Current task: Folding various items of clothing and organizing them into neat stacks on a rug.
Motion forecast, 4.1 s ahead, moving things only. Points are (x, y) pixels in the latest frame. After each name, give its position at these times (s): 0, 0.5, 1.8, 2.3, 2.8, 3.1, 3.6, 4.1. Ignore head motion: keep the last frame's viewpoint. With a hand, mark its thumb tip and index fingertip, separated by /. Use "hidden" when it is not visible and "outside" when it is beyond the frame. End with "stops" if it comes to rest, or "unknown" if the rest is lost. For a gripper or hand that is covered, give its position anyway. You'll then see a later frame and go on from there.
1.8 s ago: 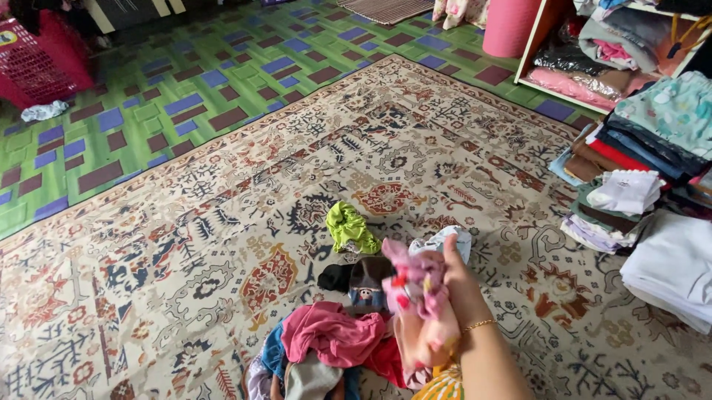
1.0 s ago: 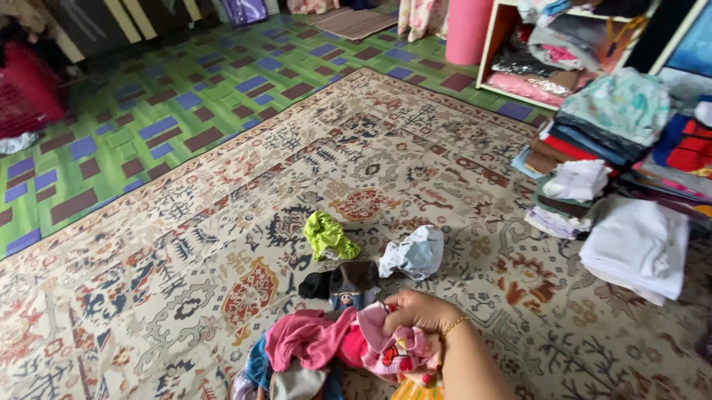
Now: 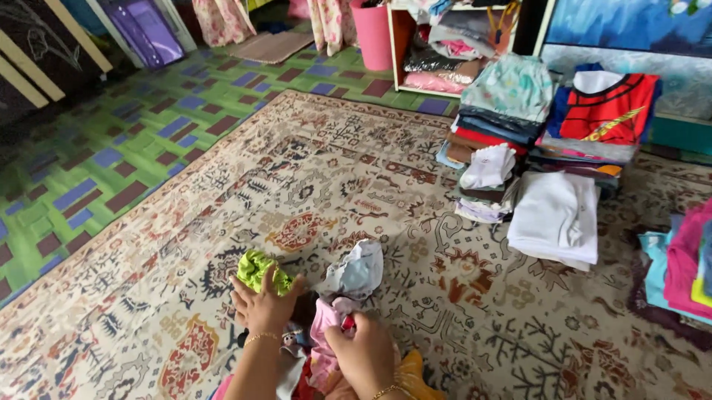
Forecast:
peach Hello Kitty shorts: (338, 387) (333, 383) (429, 359) outside outside outside outside outside
bunch of pink and red underwear: (329, 333) (330, 333) (476, 307) (479, 308) (489, 324) stops
lime green underwear: (263, 272) (322, 255) (463, 266) (447, 258) stops
pale blue underwear: (355, 270) (360, 272) (510, 263) (499, 264) stops
left hand: (300, 281)/(273, 265) (331, 276)/(318, 279) (512, 325)/(512, 314) (555, 355)/(541, 344) outside/(644, 386) outside/(638, 392) outside outside/(614, 392)
right hand: (328, 325)/(346, 323) (331, 322)/(348, 318) (536, 358)/(533, 337) outside outside outside outside outside

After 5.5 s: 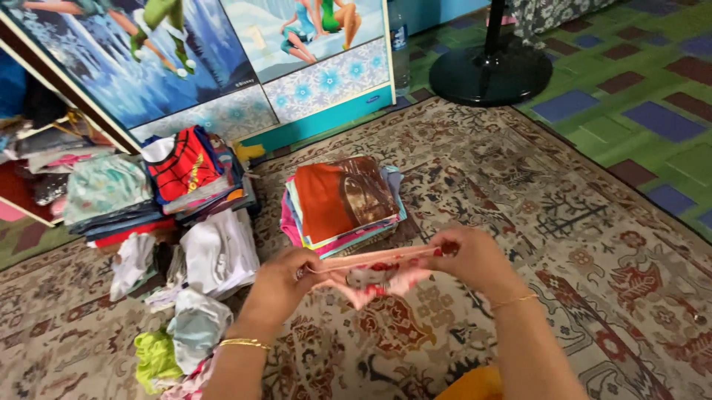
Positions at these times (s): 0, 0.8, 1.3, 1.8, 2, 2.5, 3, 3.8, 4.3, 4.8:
peach Hello Kitty shorts: (373, 273) (359, 327) (362, 326) (366, 332) (365, 336) (358, 337) (358, 336) (361, 335) (365, 341) (359, 344)
left hand: (323, 281)/(315, 268) (297, 321)/(275, 299) (312, 366)/(302, 367) (320, 357)/(308, 332) (349, 337)/(344, 318) (354, 348)/(333, 317) (371, 352)/(325, 310) (375, 370)/(333, 319) (377, 373)/(338, 317) (371, 362)/(340, 316)
right hand: (424, 267)/(434, 255) (409, 270)/(414, 253) (420, 319)/(426, 306) (424, 318)/(430, 292) (380, 299)/(388, 291) (356, 318)/(356, 298) (361, 321)/(367, 279) (370, 318)/(382, 286) (378, 306)/(390, 276) (359, 336)/(356, 297)

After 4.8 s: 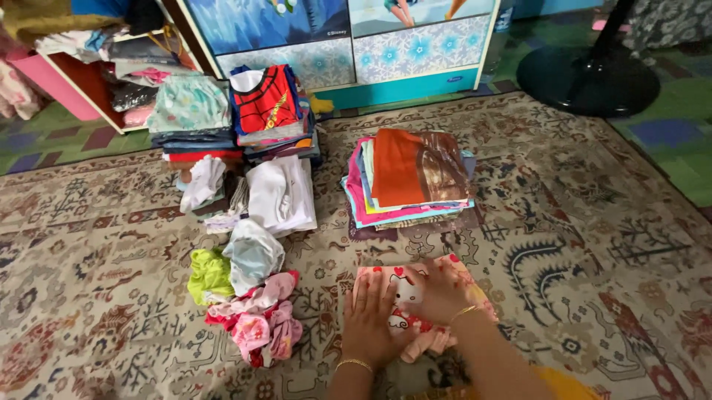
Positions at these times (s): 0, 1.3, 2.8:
peach Hello Kitty shorts: (407, 307) (422, 260) (460, 270)
left hand: (415, 327)/(392, 277) (380, 283)/(378, 271) (379, 318)/(363, 291)
right hand: (406, 301)/(408, 265) (457, 256)/(442, 245) (480, 260)/(494, 250)

